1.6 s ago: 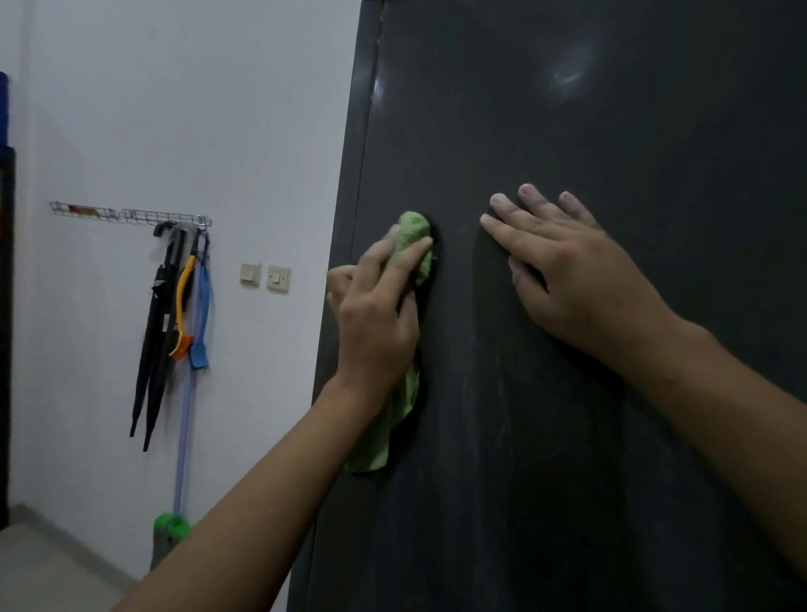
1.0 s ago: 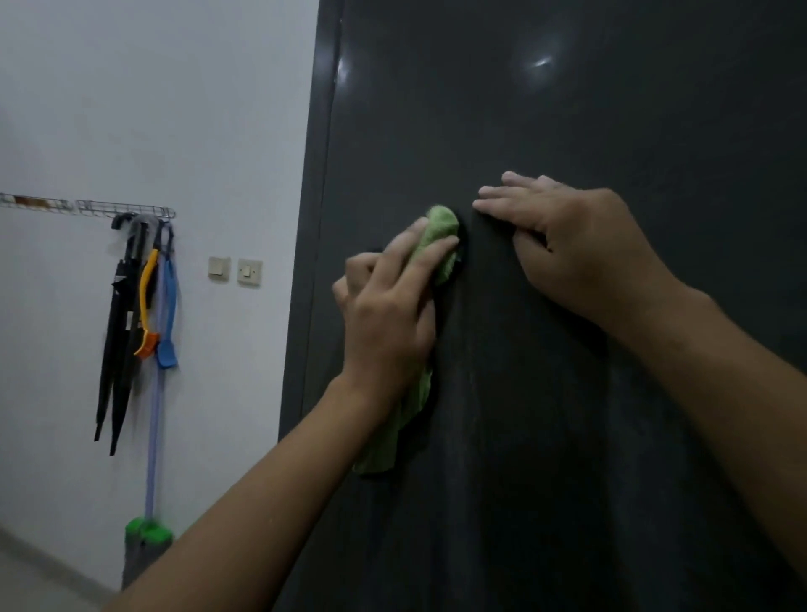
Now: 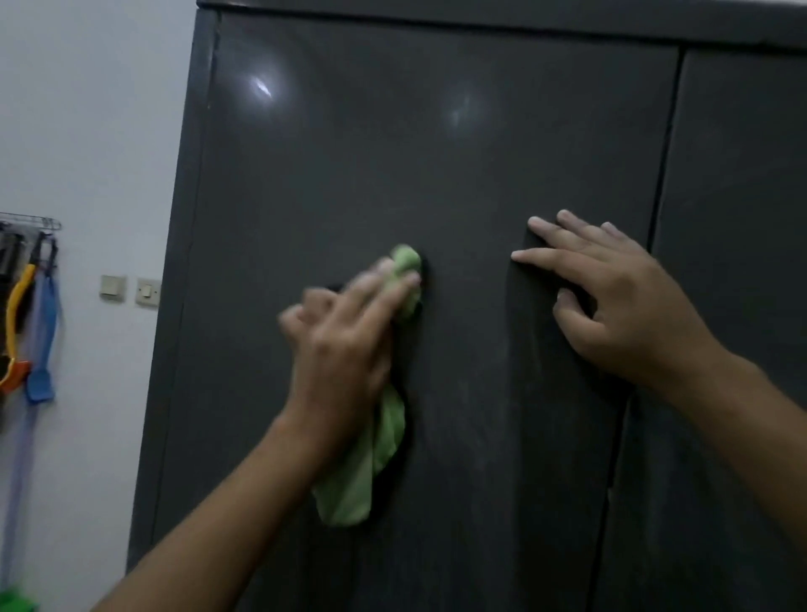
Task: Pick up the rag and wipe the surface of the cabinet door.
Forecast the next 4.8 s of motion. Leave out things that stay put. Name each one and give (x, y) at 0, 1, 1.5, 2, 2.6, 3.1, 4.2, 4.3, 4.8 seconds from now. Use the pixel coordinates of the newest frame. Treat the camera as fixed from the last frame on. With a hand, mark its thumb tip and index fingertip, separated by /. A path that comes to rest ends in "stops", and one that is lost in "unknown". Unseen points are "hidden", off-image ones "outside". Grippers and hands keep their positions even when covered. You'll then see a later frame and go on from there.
green microfiber rag: (388, 404) (393, 330) (483, 490) (560, 541) (573, 444) (681, 421) (723, 489) (718, 459) (703, 437)
left hand: (386, 319)/(410, 274) (393, 233)/(414, 176) (518, 399)/(552, 377) (597, 464)/(635, 435) (642, 312)/(656, 278) (590, 316)/(603, 300) (553, 353)/(574, 296) (547, 354)/(568, 301) (575, 353)/(604, 293)
right hand: (565, 295)/(516, 251) (622, 330)/(571, 295) (632, 333)/(579, 293) (694, 339)/(652, 284) (552, 401)/(649, 280) (710, 372)/(681, 316) (624, 391)/(595, 368) (643, 374)/(614, 359) (656, 349)/(629, 316)

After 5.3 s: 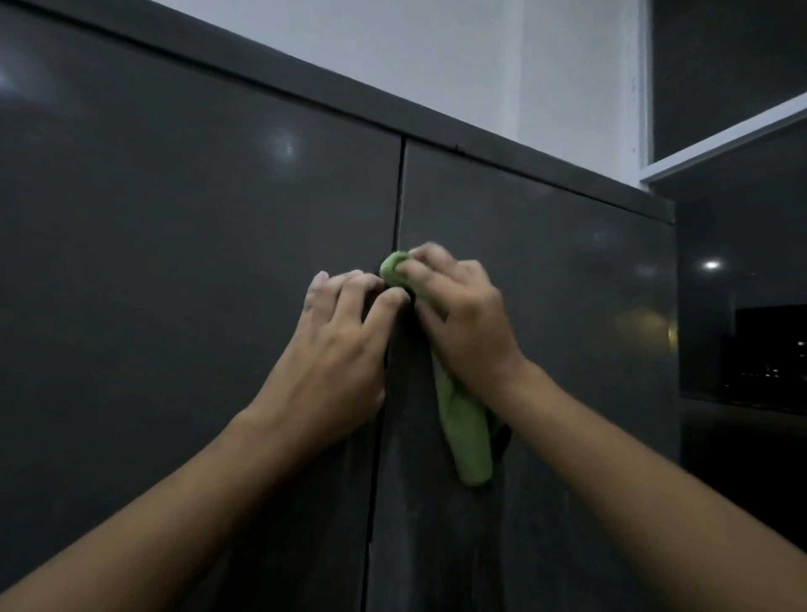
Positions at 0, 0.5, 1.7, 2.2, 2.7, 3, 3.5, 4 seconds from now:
green microfiber rag: (450, 382) (514, 295) (562, 355) (544, 305) (551, 251) (519, 260) (601, 288) (621, 379)
left hand: (365, 352)/(395, 297) (445, 294)/(451, 235) (458, 284)/(445, 230) (465, 293)/(445, 237) (478, 299)/(454, 236) (488, 293)/(460, 240) (527, 301)/(510, 253) (529, 319)/(514, 277)
right hand: (424, 290)/(401, 265) (514, 215)/(503, 190) (536, 284)/(515, 265) (528, 216)/(528, 185) (577, 192)/(589, 163) (520, 191)/(508, 154) (619, 236)/(618, 206) (603, 319)/(588, 294)

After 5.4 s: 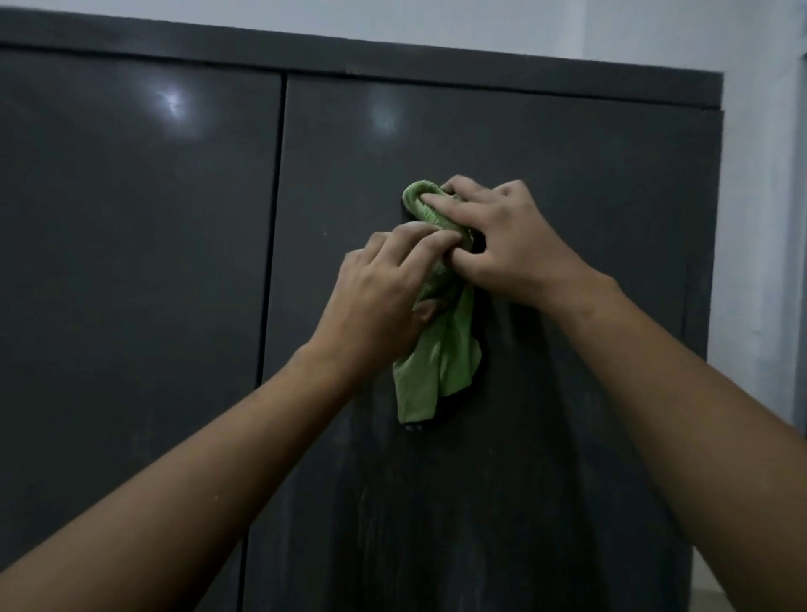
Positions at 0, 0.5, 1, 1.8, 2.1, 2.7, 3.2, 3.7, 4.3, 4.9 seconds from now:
green microfiber rag: (448, 309) (494, 308) (627, 273) (661, 301) (671, 407) (611, 465) (581, 536) (555, 484) (452, 444) (364, 370)
left hand: (433, 310)/(449, 230) (484, 273)/(515, 260) (487, 259)/(498, 226) (484, 297)/(500, 266) (485, 300)/(500, 265) (490, 305)/(502, 264) (485, 310)/(498, 271) (401, 353)/(430, 327) (306, 347)/(337, 316) (220, 362)/(262, 321)
right hand: (445, 242)/(420, 193) (495, 312)/(513, 236) (670, 266)/(651, 218) (698, 298)/(685, 244) (696, 388)/(670, 347) (639, 443)/(623, 393) (569, 448)/(563, 411) (540, 391)/(523, 365) (451, 356)/(438, 326) (356, 271)/(364, 228)

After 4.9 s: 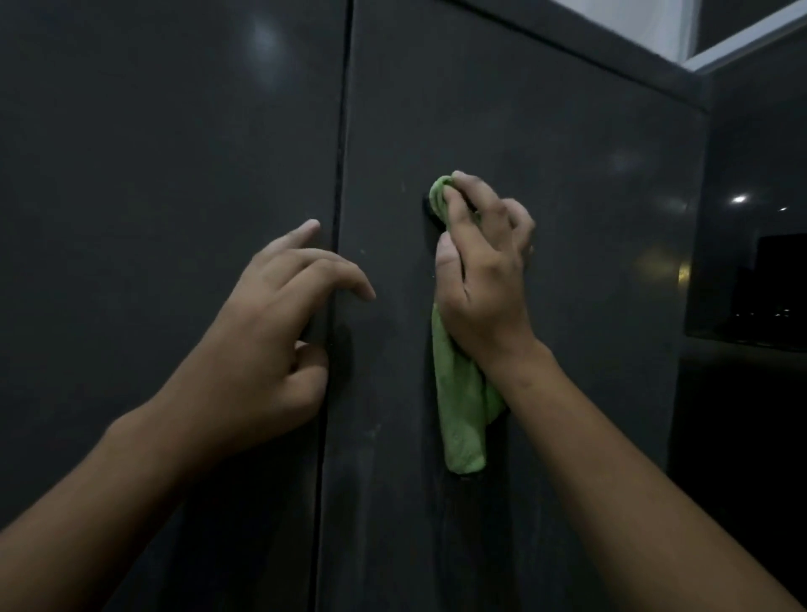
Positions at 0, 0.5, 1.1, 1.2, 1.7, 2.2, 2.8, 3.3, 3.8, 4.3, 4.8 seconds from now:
green microfiber rag: (450, 347) (388, 460) (305, 214) (270, 299) (237, 247) outside outside (112, 441) (102, 364) (58, 554) (135, 292)
left hand: (303, 349)/(374, 295) (165, 325)/(243, 254) outside/(64, 259) outside/(56, 257) outside outside outside (260, 407)/(290, 363) (246, 263)/(246, 218) (113, 367)/(128, 325) (294, 207)/(294, 164)
right hand: (449, 236)/(447, 187) (324, 352)/(284, 324) (292, 75)/(301, 22) (246, 161)/(229, 102) (200, 102)/(177, 44) outside (175, 228)/(68, 165) (320, 303)/(270, 243) (339, 318)/(311, 252) (326, 390)/(303, 307) (360, 378)/(339, 329)

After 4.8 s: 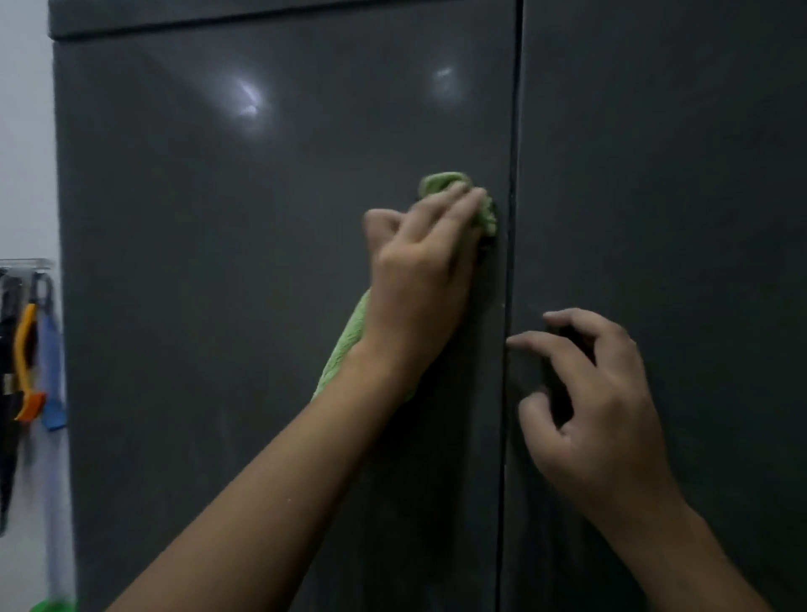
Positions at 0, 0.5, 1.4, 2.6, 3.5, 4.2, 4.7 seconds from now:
green microfiber rag: (362, 309) (395, 441) (552, 602) outside outside outside outside
left hand: (472, 229)/(471, 191) (512, 481)/(560, 441) (671, 496)/(719, 430) (525, 488)/(570, 426) (562, 503)/(587, 439) (700, 524)/(723, 449) (802, 522)/outside
right hand: (540, 387)/(517, 338) (667, 438)/(630, 380) (570, 558)/(702, 444) (658, 575)/(627, 518) (729, 557)/(683, 520) (769, 545)/(746, 515) outside

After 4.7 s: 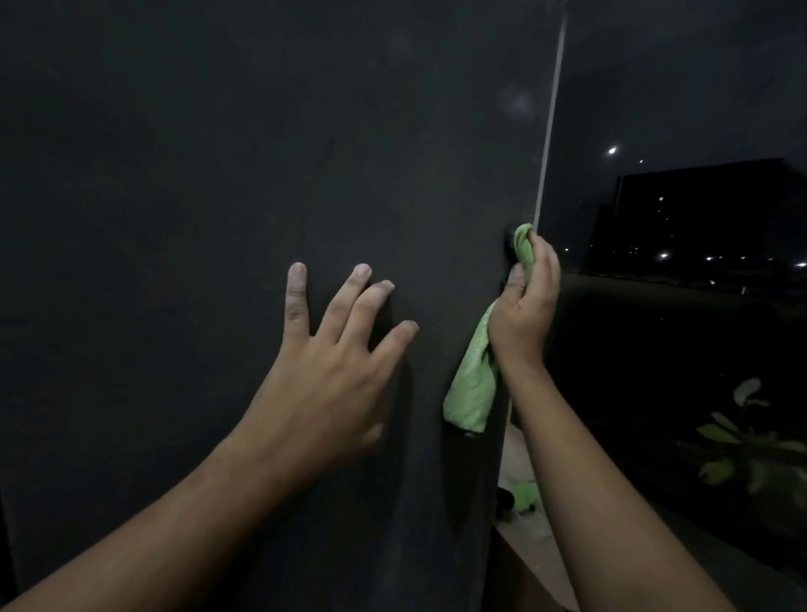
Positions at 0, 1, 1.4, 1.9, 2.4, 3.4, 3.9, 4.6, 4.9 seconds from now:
green microfiber rag: (483, 341) (397, 388) (410, 371) (324, 507) (91, 571) hidden hidden hidden hidden
left hand: (360, 405)/(390, 327) (377, 379)/(388, 334) (239, 397)/(258, 335) (95, 449)/(114, 366) outside unknown
right hand: (519, 269)/(530, 238) (382, 421)/(365, 388) (423, 277)/(426, 235) (276, 402)/(240, 371) outside unknown

